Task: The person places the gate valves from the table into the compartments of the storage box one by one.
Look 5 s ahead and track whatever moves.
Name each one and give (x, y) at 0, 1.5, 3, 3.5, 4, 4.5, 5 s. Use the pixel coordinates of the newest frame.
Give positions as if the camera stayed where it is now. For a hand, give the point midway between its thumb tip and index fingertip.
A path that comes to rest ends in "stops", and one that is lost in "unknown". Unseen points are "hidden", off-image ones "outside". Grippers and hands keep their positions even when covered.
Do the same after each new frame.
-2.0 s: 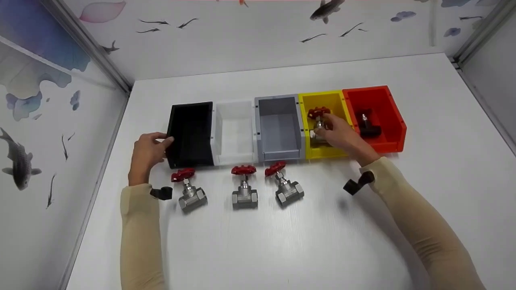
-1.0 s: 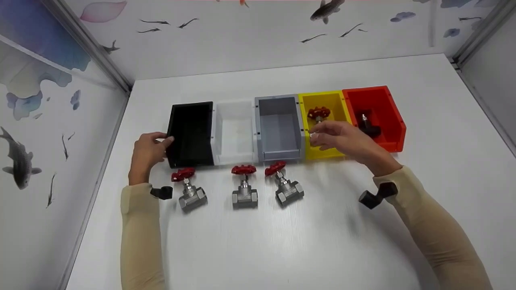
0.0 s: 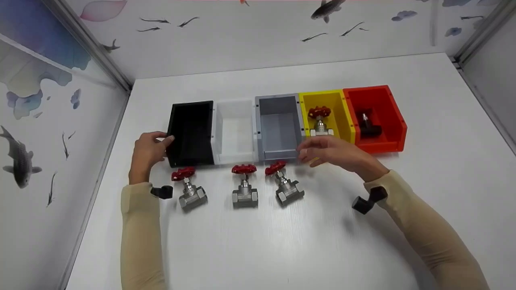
right hand: (303, 155) (293, 168) (285, 177) stops

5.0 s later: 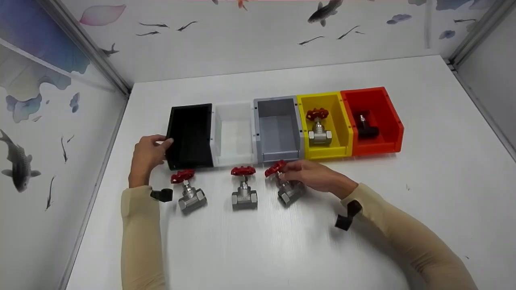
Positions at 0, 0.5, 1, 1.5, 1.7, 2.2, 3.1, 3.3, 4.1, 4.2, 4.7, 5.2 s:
steel gate valve with red handwheel: (285, 183) (284, 182) (286, 180) (288, 171) (287, 162) (282, 148) (279, 136) (279, 136) (277, 132) stops
right hand: (283, 178) (286, 181) (286, 179) (285, 171) (284, 161) (278, 147) (280, 133) (280, 132) (279, 128) (279, 127) (277, 128) (275, 130)

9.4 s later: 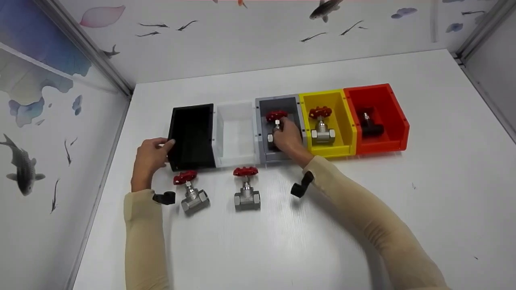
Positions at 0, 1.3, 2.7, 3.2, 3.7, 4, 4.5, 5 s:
right hand: (281, 124) (279, 123) (340, 120) (389, 107) (407, 109) (403, 112) stops

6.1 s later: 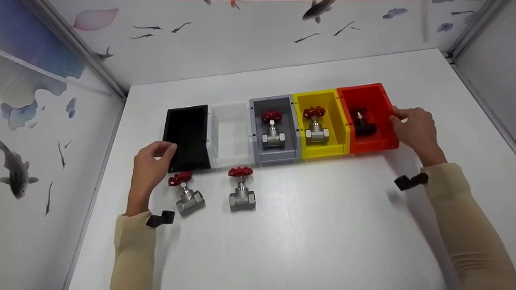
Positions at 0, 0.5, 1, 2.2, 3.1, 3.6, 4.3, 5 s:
left hand: (179, 147) (202, 156) (217, 166) (241, 181) (244, 182) stops

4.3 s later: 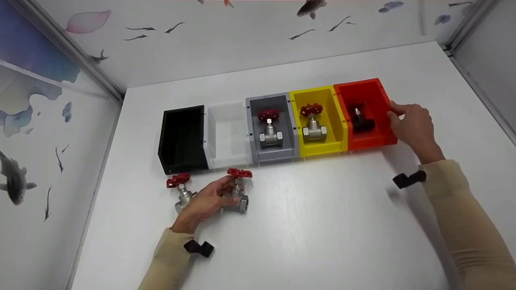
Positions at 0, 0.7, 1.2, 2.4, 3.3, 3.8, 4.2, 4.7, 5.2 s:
steel gate valve with red handwheel: (237, 191) (236, 189) (235, 187) (230, 162) (228, 141) (229, 135) (230, 133) (232, 129) (232, 128)
left hand: (242, 188) (243, 185) (241, 184) (236, 158) (233, 137) (234, 133) (235, 131) (238, 127) (237, 125)

